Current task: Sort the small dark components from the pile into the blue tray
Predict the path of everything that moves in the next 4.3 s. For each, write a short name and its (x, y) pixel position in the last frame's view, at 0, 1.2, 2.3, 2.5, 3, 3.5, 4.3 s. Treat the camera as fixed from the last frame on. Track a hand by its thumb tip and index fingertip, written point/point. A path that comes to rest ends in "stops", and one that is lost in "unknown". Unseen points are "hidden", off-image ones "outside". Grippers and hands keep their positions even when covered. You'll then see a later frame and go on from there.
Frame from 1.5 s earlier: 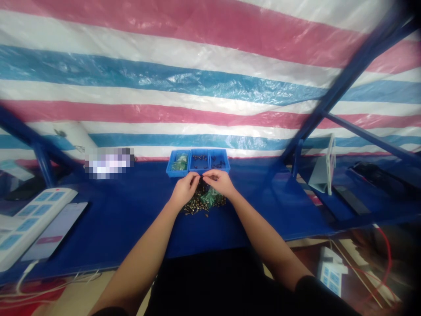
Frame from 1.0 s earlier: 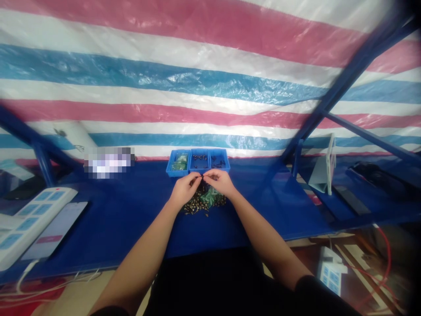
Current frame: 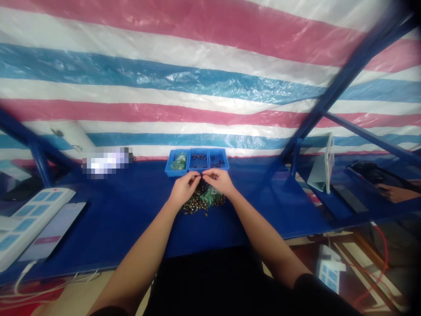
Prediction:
small dark component: (201, 175) (215, 167) hidden hidden hidden hidden hidden
right hand: (205, 178)/(203, 174) (218, 166)/(216, 164) (209, 177)/(208, 178) (205, 181)/(204, 173) (204, 186)/(211, 179) (204, 182)/(203, 178) (204, 181)/(203, 176)

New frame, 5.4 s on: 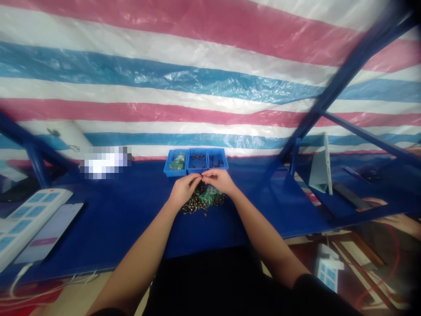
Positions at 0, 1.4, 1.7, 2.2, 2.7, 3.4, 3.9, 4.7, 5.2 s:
left hand: (200, 180)/(201, 178) (199, 180)/(200, 177) (199, 180)/(201, 178) (200, 180)/(201, 178) (199, 180)/(202, 178) (200, 181)/(202, 179) (200, 180)/(201, 178) (200, 180)/(200, 178) (190, 176)/(191, 172)
right hand: (204, 181)/(202, 175) (204, 180)/(202, 175) (204, 180)/(202, 175) (204, 181)/(202, 175) (204, 180)/(202, 175) (204, 180)/(202, 175) (204, 180)/(202, 175) (203, 180)/(202, 176) (204, 173)/(204, 163)

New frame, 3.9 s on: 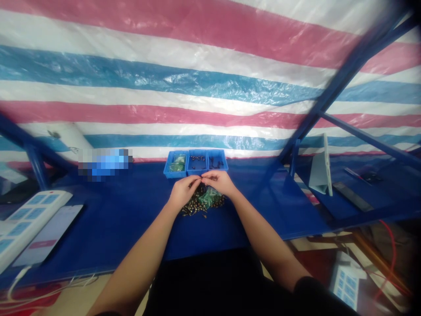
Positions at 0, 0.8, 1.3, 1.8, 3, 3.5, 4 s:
left hand: (199, 182)/(201, 180) (199, 182)/(200, 180) (189, 177)/(191, 174) (190, 176)/(191, 173) (193, 178)/(195, 175) stops
right hand: (204, 182)/(202, 176) (203, 181)/(202, 178) (203, 175)/(204, 165) (211, 181)/(207, 181) stops

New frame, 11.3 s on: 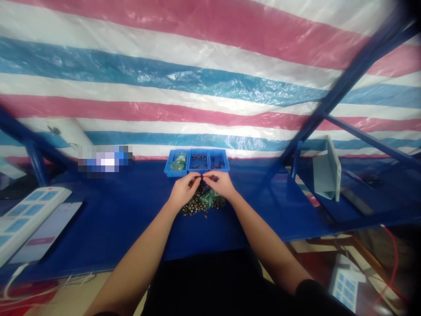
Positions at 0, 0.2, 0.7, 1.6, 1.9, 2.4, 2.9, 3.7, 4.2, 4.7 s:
small dark component: (202, 176) (201, 175) (201, 176) (202, 176) (201, 177) (201, 176) (215, 171) hidden hidden hidden
right hand: (205, 178)/(203, 176) (205, 179)/(202, 175) (205, 178)/(203, 174) (206, 178)/(204, 175) (205, 179)/(203, 176) (205, 179)/(203, 177) (213, 172)/(213, 173) (209, 185)/(208, 184) (210, 183)/(208, 184) (211, 179)/(209, 181)

